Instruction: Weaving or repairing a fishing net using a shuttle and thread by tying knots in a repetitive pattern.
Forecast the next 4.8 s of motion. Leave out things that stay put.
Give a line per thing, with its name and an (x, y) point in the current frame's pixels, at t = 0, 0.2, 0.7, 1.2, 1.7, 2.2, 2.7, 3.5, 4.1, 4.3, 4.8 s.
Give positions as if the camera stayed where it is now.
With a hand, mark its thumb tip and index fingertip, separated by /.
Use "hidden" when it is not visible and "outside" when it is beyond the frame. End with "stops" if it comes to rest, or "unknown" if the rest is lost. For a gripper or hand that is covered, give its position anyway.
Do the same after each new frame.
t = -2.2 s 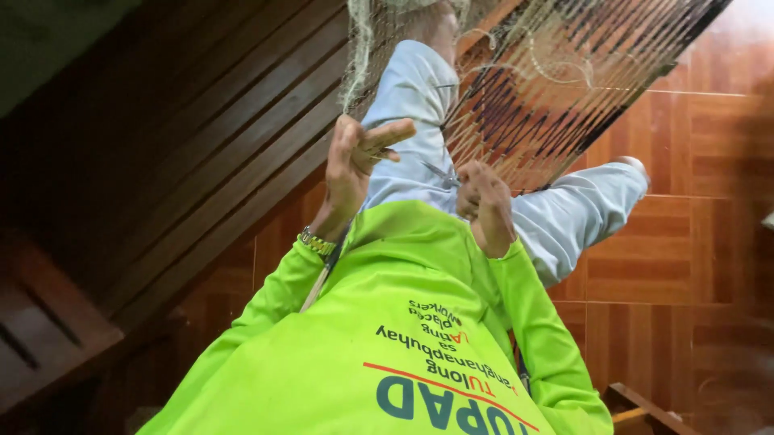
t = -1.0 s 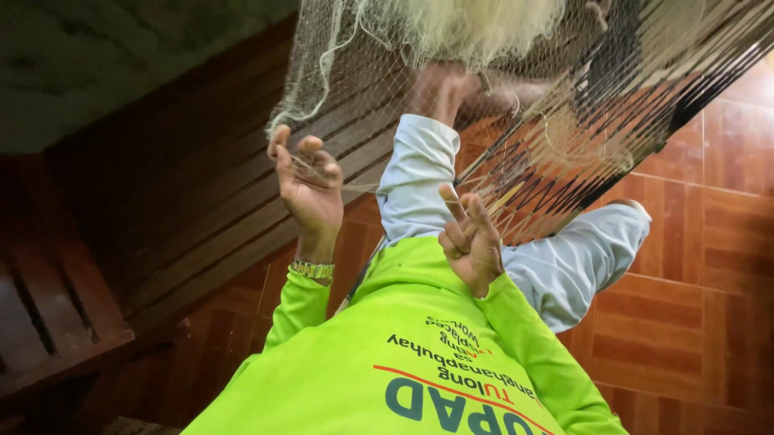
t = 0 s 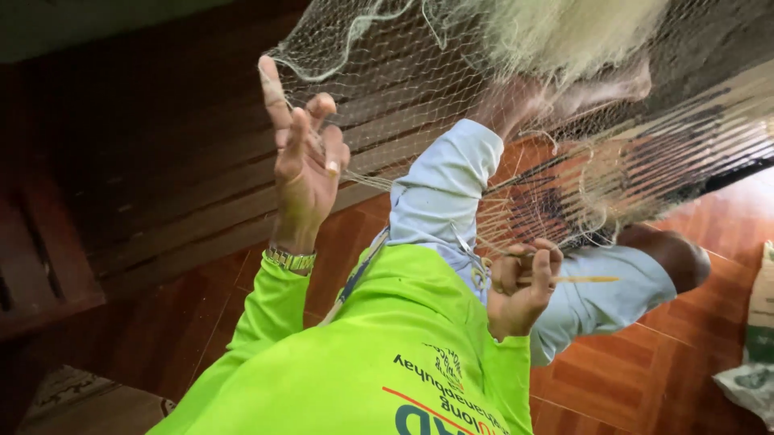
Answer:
white fishing net: (496, 66) (493, 91) (475, 126) (439, 131) (429, 106) (521, 85) (541, 126) (504, 144) (531, 140) stops
yellow netting shuttle: (574, 279) (561, 283) (550, 277) (476, 260) (450, 265) (459, 195) (688, 309) (635, 281) (606, 267) (598, 260) (594, 252)
left hand: (294, 117)/(262, 66) (302, 129)/(275, 76) (317, 145)/(311, 92) (303, 152)/(304, 102) (307, 150)/(283, 105) (374, 174)/(365, 116) (405, 162)/(387, 107) (364, 148)/(363, 137) (355, 125)/(354, 91) (334, 107)/(348, 90) (394, 155)/(432, 156)
right hand: (543, 256)/(534, 248) (529, 256)/(526, 250) (515, 252)/(499, 241) (474, 267)/(480, 264) (449, 278)/(455, 273) (443, 193)/(407, 198) (660, 291)/(672, 248) (584, 249)/(612, 223) (586, 261)/(619, 234) (572, 263)/(607, 233) (559, 257)/(595, 229)

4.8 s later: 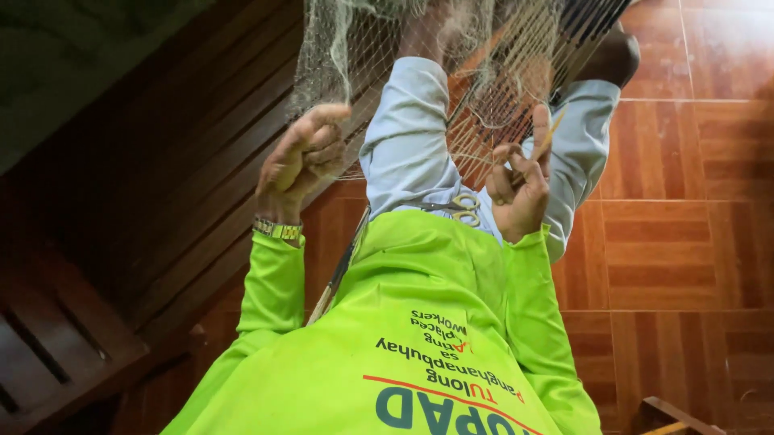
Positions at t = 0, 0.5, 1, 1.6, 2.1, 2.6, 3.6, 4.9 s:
white fishing net: (429, 54) (404, 51) (391, 40) (390, 37) (380, 30) (373, 22) (373, 26) (376, 14)
yellow netting shuttle: (547, 137) (523, 119) (504, 117) (499, 113) (494, 137) (505, 163) (464, 117) (394, 77)
left hand: (305, 124)/(346, 111) (320, 108)/(325, 105) (322, 105)/(324, 123) (320, 108)/(366, 118) (324, 104)/(342, 114) (315, 99)/(329, 113) (313, 98)/(331, 112) (324, 103)/(330, 116)
right hand: (516, 156)/(539, 114) (494, 147)/(511, 100) (479, 141)/(492, 99) (471, 144)/(468, 110) (484, 145)/(482, 171) (500, 177)/(506, 186) (491, 114)/(499, 120) (424, 72)/(424, 72)

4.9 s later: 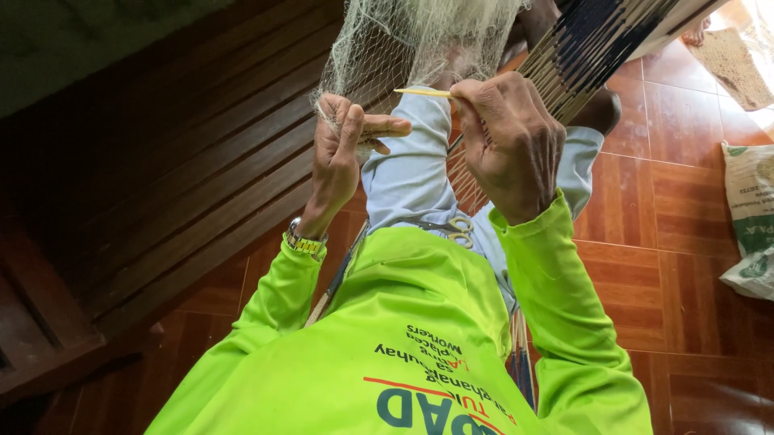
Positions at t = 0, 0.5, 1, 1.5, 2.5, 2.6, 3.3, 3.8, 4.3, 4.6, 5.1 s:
white fishing net: (417, 36) (427, 30) outside outside outside outside outside (458, 18) (457, 29) (459, 26) (450, 19)
yellow netting shuttle: (429, 93) (434, 102) (442, 126) (445, 139) (465, 122) (462, 119) (464, 90) (451, 78) (445, 82) (435, 79) (427, 91)
left hand: (356, 108)/(357, 121) (363, 104)/(394, 124) (379, 108)/(393, 128) (385, 109)/(400, 118) (443, 133)/(451, 129) (444, 124)/(447, 129) (434, 87)/(442, 87) (420, 84)/(430, 81) (413, 86)/(421, 85) (405, 87)/(413, 82) (397, 97)/(408, 72)
right hand: (457, 93)/(458, 93) (467, 97)/(464, 102) (471, 116)/(473, 112) (464, 127)/(464, 124) (465, 128)/(458, 110) (467, 123)/(456, 100) (489, 99)/(482, 82) (506, 89)/(498, 80) (443, 120)/(470, 67) (434, 115)/(429, 109) (454, 124)/(447, 117)

